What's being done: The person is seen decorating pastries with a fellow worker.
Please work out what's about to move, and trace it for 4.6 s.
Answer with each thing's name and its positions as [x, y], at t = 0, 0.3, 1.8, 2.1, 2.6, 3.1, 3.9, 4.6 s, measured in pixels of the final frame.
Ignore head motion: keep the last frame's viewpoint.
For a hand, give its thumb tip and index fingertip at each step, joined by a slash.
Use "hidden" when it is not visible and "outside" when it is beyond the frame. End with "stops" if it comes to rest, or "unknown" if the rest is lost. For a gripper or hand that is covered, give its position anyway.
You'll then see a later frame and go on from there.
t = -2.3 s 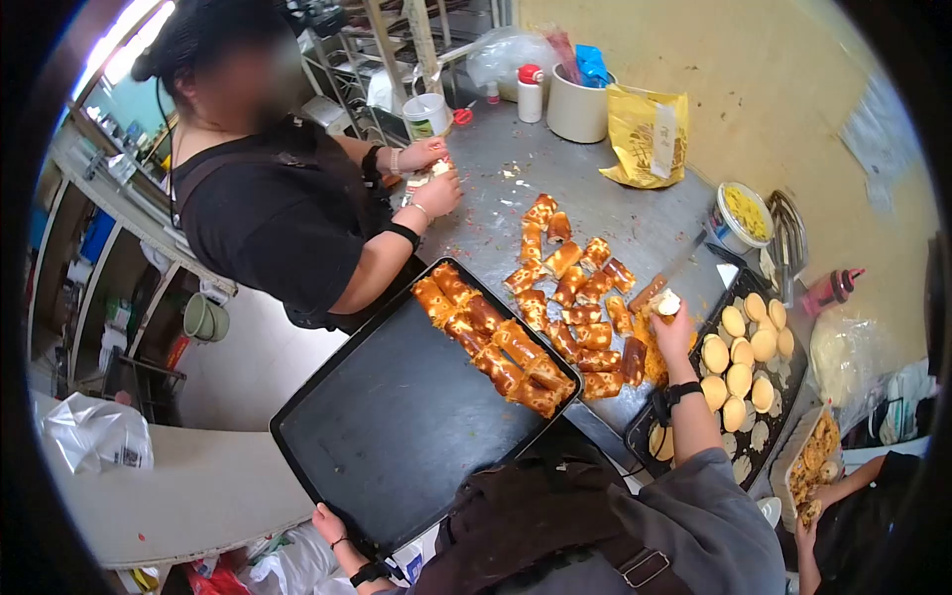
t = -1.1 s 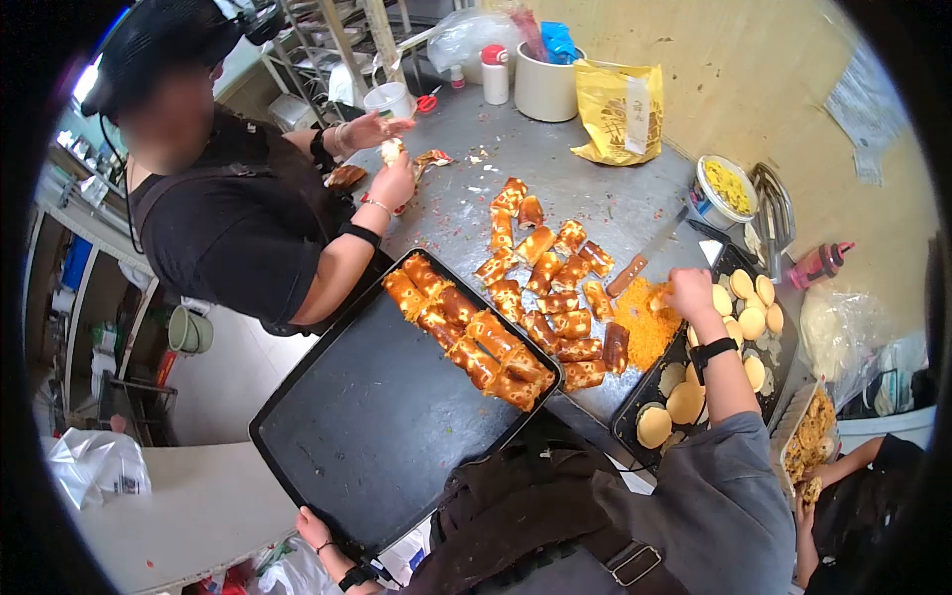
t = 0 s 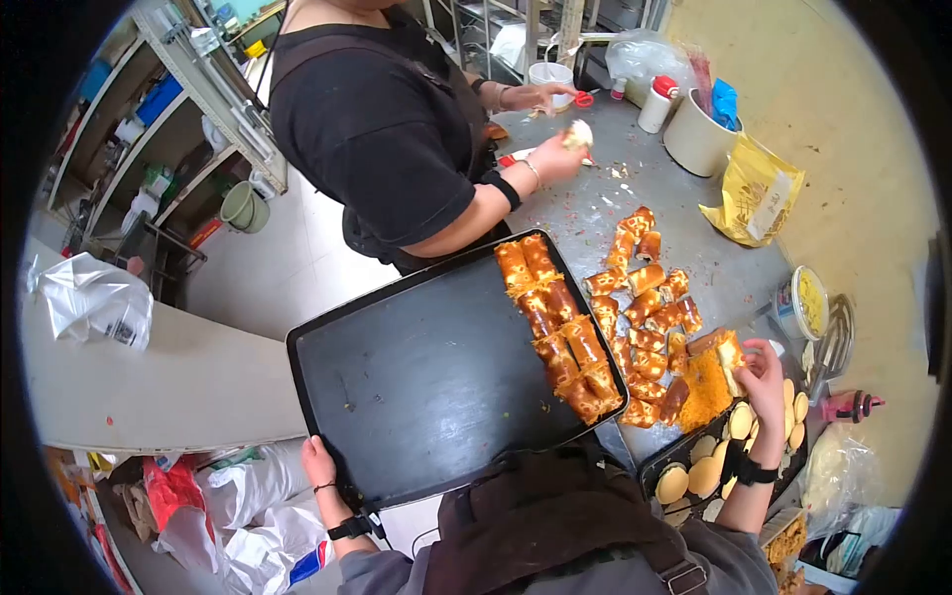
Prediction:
glazed pastry roll with cream: [730, 361] [558, 325] [486, 279] stops
glazed pastry roll with cream: [577, 137] [577, 137] [577, 137] [577, 137] [577, 137] [577, 137] [577, 137] [636, 295]
left hand: [313, 436]/[315, 445] [317, 442]/[320, 449] [306, 423]/[314, 435] [307, 416]/[313, 426] [305, 421]/[319, 424] [317, 428]/[325, 438] [328, 441]/[336, 449] [326, 445]/[337, 448]
right hand: [739, 370]/[745, 346] [572, 350]/[581, 315] [622, 433]/[633, 440] [628, 413]/[637, 415] [625, 398]/[629, 399] [627, 391]/[628, 395] [629, 388]/[628, 387] [640, 309]/[646, 291]

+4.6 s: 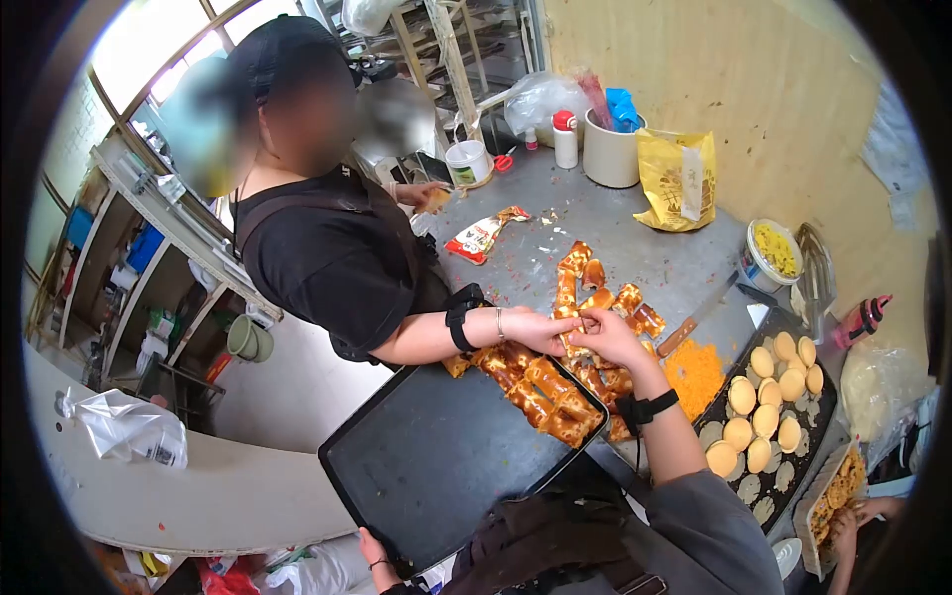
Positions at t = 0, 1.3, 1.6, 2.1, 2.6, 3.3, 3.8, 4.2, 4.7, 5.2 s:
large black baking tray: [458, 452] [461, 440] [461, 442] [463, 439] [459, 441] [454, 443] [453, 445] [438, 446] stops
glazed pastry roll with cream: [573, 326] [696, 352] [719, 344] [705, 360] [691, 350] [473, 374] [475, 386] stops
right hand: [572, 338]/[577, 319] [694, 361]/[705, 354] [715, 358]/[724, 345] [708, 354]/[711, 350] [700, 350]/[704, 337] [465, 392]/[468, 367] [479, 417]/[456, 386] [572, 411]/[581, 376] [582, 406]/[594, 377] [585, 404]/[597, 377]

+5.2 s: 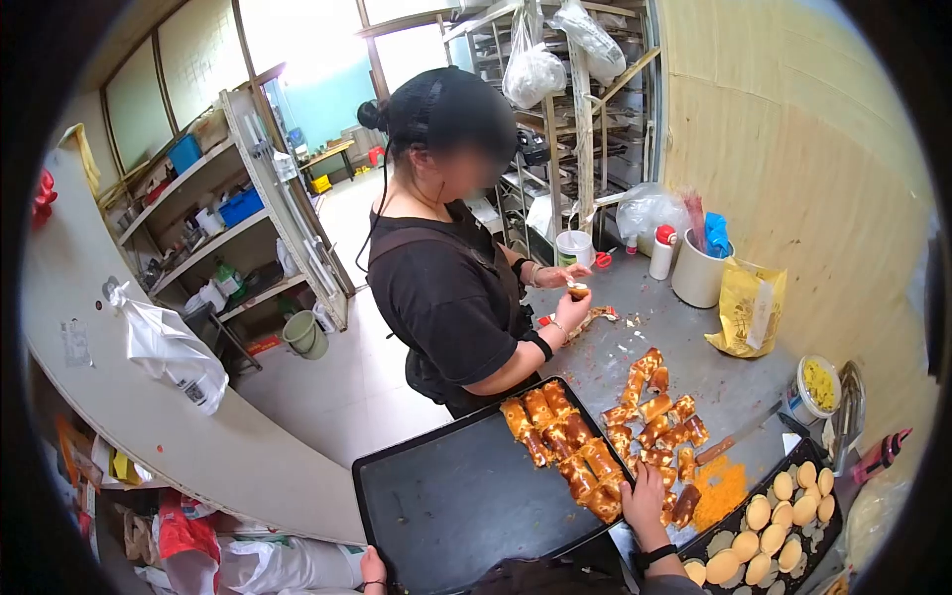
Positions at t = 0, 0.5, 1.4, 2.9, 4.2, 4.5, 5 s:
glazed pastry roll with cream: [577, 292] [577, 292] [577, 292] [577, 292] [577, 292] [577, 292] [617, 449]
right hand: [626, 486]/[644, 466] [630, 488]/[642, 470] [610, 489]/[622, 467] [529, 545]/[527, 526] [528, 547]/[526, 533] [599, 504]/[628, 486] [616, 468]/[639, 430]

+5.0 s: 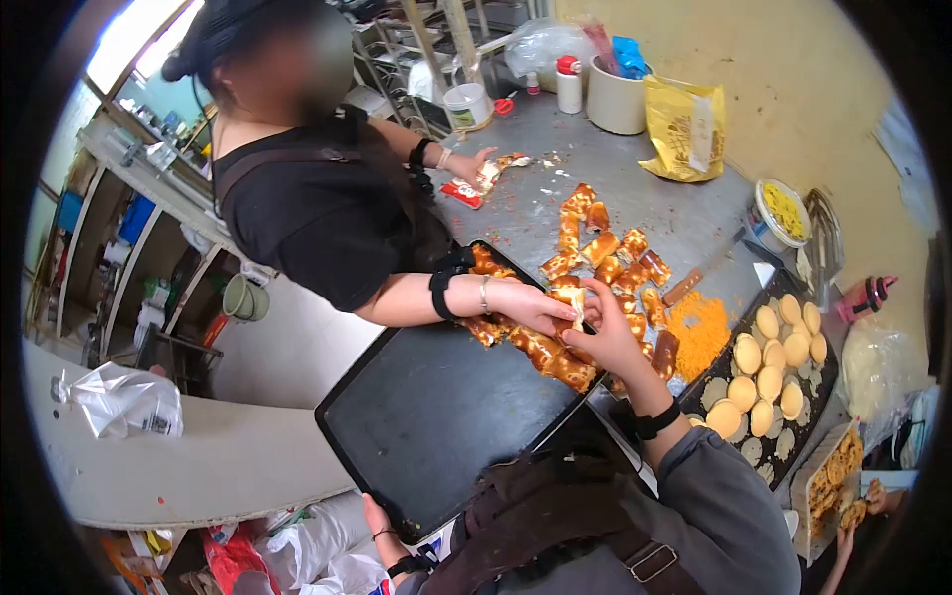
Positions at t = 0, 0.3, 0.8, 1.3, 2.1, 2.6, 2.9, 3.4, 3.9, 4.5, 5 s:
glazed pastry roll with cream: [570, 305] [618, 318] [714, 313] [700, 306] [724, 303] [725, 303] [715, 309] [711, 307] [628, 314] [503, 349] [504, 352]
right hand: [566, 335]/[582, 282] [617, 327]/[629, 291] [708, 322]/[729, 301] [699, 319]/[710, 306] [716, 312]/[731, 298] [738, 313]/[741, 293] [720, 314]/[724, 289] [713, 313]/[724, 289] [630, 324]/[639, 288] [494, 370]/[501, 335] [500, 365]/[509, 344]

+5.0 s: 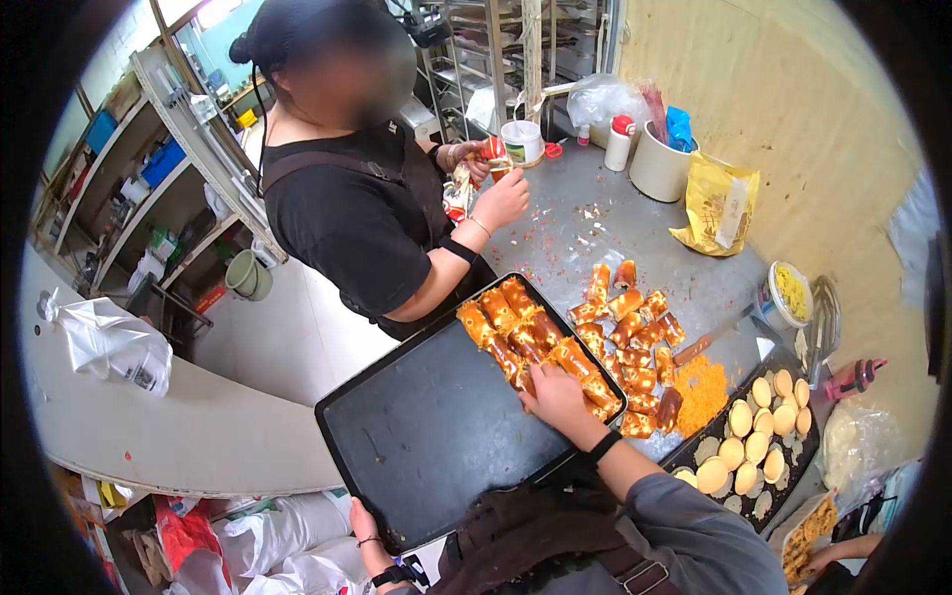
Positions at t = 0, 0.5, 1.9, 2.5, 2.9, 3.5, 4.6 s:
right hand: [525, 395]/[538, 377] [603, 387]/[612, 366] [609, 380]/[611, 380] [603, 381]/[604, 379] [603, 379]/[604, 379] [606, 375]/[608, 375] [598, 377]/[600, 377]

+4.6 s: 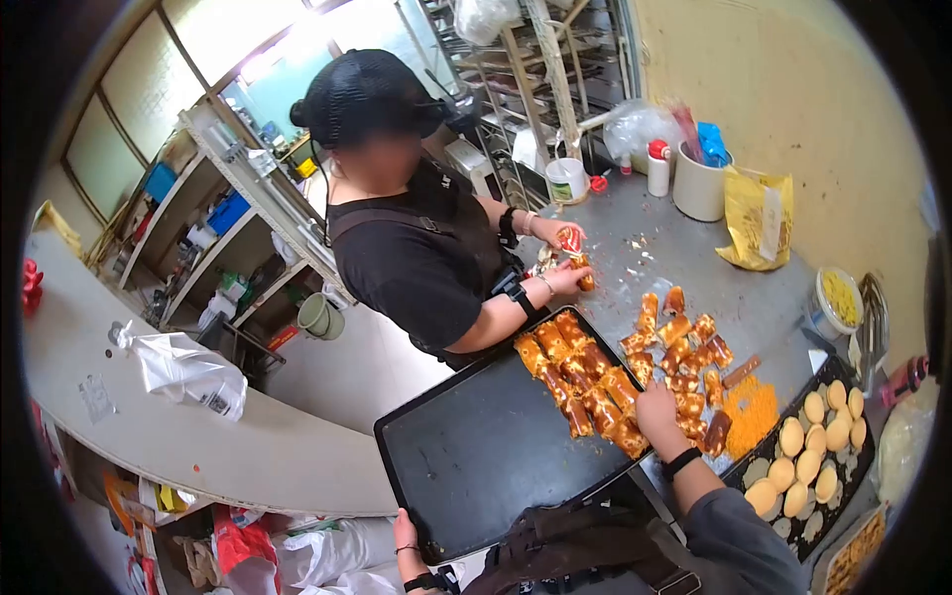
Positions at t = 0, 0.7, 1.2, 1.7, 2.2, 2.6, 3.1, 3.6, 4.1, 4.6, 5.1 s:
glazed pastry roll with cream: [580, 271] [580, 271] [580, 271] [580, 271] [580, 271] [580, 271] [654, 352] [744, 380] [773, 389] [770, 385] [776, 376]
right hand: [644, 404]/[646, 404] [643, 408]/[646, 408] [641, 407]/[645, 406] [640, 408]/[644, 408] [641, 409]/[644, 408] [661, 391]/[663, 392] [641, 376]/[651, 345] [737, 398]/[745, 369] [763, 396]/[782, 383] [763, 398]/[786, 390] [782, 399]/[797, 377]

